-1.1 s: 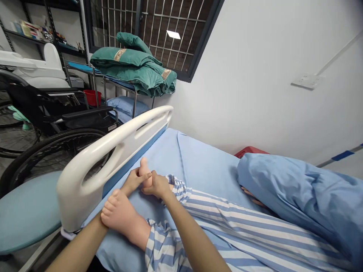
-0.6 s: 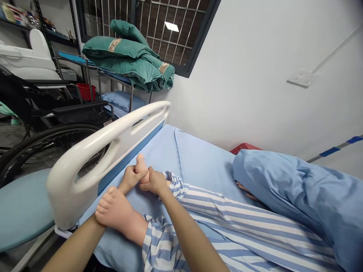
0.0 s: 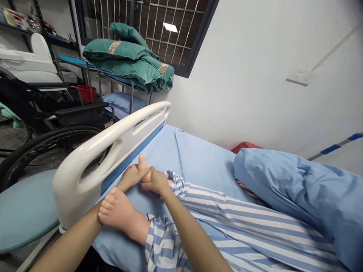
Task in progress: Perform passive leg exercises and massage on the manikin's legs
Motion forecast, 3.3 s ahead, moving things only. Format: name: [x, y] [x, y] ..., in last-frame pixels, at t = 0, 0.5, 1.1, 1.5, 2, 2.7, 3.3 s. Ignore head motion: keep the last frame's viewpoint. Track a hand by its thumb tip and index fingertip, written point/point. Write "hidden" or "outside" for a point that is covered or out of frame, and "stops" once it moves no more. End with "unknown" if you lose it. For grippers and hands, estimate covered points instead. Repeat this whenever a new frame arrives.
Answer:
manikin foot with striped pajama leg: [145, 171] [146, 171] [144, 170] [147, 170] [146, 170] [146, 173] [150, 182]
manikin foot with striped pajama leg: [121, 213] [121, 213] [121, 213] [121, 213] [121, 213] [121, 213] [113, 222]
left hand: [148, 168]/[143, 172] [148, 169]/[144, 173] [149, 170]/[142, 173] [150, 169]/[146, 168] [149, 170]/[144, 175] [115, 206]/[116, 199] [111, 204]/[114, 200]
right hand: [144, 186]/[151, 175] [145, 183]/[151, 174] [143, 185]/[150, 175] [145, 183]/[151, 174] [144, 184]/[151, 174] [144, 186]/[151, 175] [122, 259]/[123, 218]

